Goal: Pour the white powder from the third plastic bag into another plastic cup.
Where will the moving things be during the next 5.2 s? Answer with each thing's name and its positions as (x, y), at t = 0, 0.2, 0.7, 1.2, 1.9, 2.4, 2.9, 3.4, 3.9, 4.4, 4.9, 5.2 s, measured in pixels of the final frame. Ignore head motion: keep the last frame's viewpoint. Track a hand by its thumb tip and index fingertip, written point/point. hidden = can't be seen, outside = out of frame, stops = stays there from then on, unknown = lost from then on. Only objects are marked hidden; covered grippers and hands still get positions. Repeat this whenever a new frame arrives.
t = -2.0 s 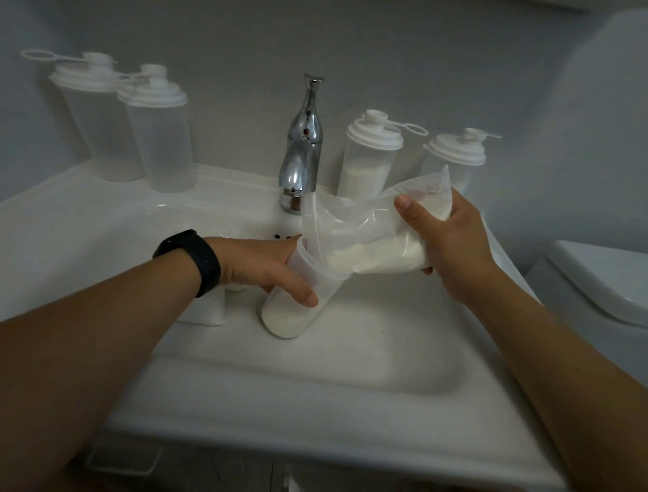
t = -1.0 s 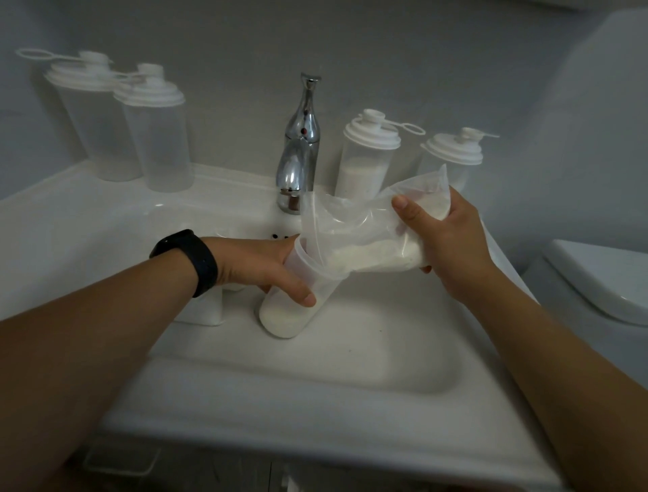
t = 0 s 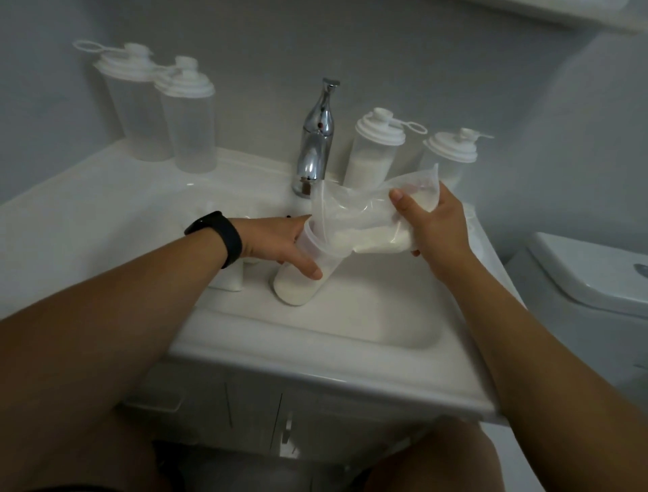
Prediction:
open translucent plastic cup: (308, 266) (309, 265) (317, 260) (322, 254) (320, 256) (320, 256) (320, 256) (320, 256) (320, 256) (321, 255) (312, 258) (312, 259)
clear plastic bag of white powder: (373, 215) (374, 215) (380, 212) (381, 212) (384, 210) (376, 214) (378, 209) (379, 205) (382, 205) (383, 203) (379, 209) (377, 210)
left hand: (321, 280)/(337, 237) (322, 278)/(336, 238) (328, 273)/(338, 237) (329, 271)/(335, 228) (333, 216)/(328, 217) (330, 210)/(325, 215) (326, 200)/(324, 206) (329, 204)/(330, 200) (330, 207)/(333, 201) (331, 265)/(331, 200) (324, 268)/(338, 223) (326, 270)/(340, 225)
right hand: (395, 186)/(403, 186) (396, 185)/(403, 185) (403, 181)/(409, 181) (404, 185)/(409, 186) (403, 189)/(405, 191) (393, 191)/(397, 194) (395, 189)/(402, 189) (401, 182)/(411, 181) stops

